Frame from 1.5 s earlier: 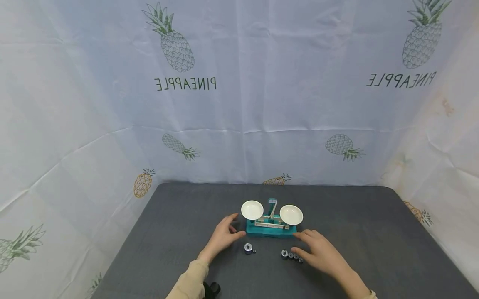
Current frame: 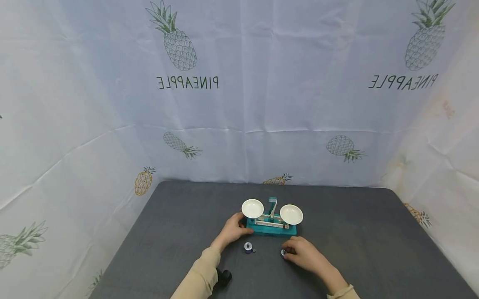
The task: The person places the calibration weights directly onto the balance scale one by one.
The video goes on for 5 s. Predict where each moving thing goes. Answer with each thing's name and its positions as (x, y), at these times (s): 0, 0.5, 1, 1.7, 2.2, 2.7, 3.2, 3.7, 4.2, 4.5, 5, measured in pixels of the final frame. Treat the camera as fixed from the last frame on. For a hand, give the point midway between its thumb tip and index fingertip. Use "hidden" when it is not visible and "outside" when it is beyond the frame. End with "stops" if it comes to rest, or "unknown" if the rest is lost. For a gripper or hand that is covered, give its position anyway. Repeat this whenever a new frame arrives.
larger silver calibration weight: (284, 252) (283, 253) (282, 249) (287, 235) (289, 219) (290, 214) stops
right hand: (284, 257) (283, 257) (282, 254) (288, 240) (291, 224) (291, 216) (289, 215) (288, 215) (288, 214) (289, 216) (291, 224)

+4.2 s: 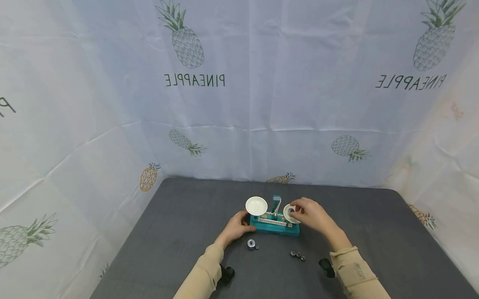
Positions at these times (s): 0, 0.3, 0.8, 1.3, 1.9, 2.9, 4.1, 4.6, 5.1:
medium silver calibration weight: (293, 254) (293, 254) (293, 254) (293, 254) (293, 254) (292, 253) (292, 247) (296, 240) (300, 225)
right hand: (292, 213) (293, 214) (295, 222) (293, 235) (292, 245) (292, 257) (291, 251) (297, 244) (301, 230)

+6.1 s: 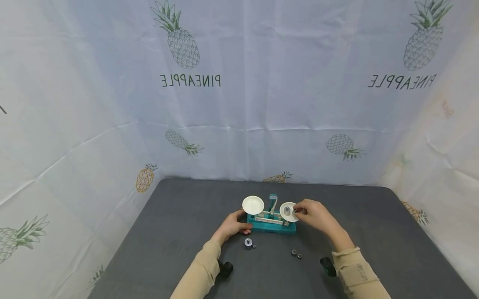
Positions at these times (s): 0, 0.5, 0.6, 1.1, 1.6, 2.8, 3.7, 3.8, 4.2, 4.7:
right hand: (296, 215) (294, 212) (294, 213) (294, 213) (294, 213) (294, 236) (294, 256) stops

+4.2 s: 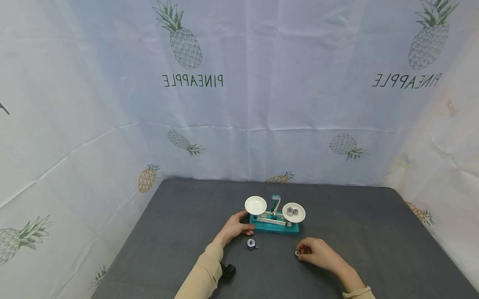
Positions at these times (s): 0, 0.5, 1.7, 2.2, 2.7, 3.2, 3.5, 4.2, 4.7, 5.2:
medium silver calibration weight: (297, 252) (297, 253) (297, 240) (298, 224) (296, 216) (293, 214) stops
right hand: (298, 259) (298, 258) (298, 244) (299, 228) (297, 220) (294, 219) stops

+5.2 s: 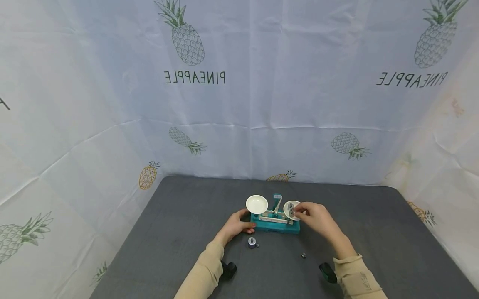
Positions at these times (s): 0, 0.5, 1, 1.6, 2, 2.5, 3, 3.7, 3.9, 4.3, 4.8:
small silver calibration weight: (303, 255) (303, 255) (303, 255) (303, 255) (304, 255) (304, 255) (304, 252) (303, 231) (301, 225) (298, 215) (297, 213)
right hand: (295, 215) (298, 222) (303, 238) (305, 257) (304, 260) (304, 261) (304, 258) (303, 234) (301, 228) (298, 218) (297, 216)

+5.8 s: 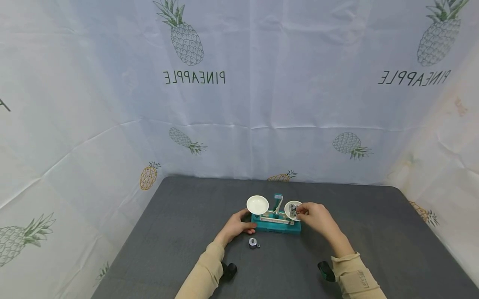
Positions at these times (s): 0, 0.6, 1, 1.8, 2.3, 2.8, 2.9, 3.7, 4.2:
right hand: (297, 217) (303, 214) (307, 211) (303, 221) (299, 223) stops

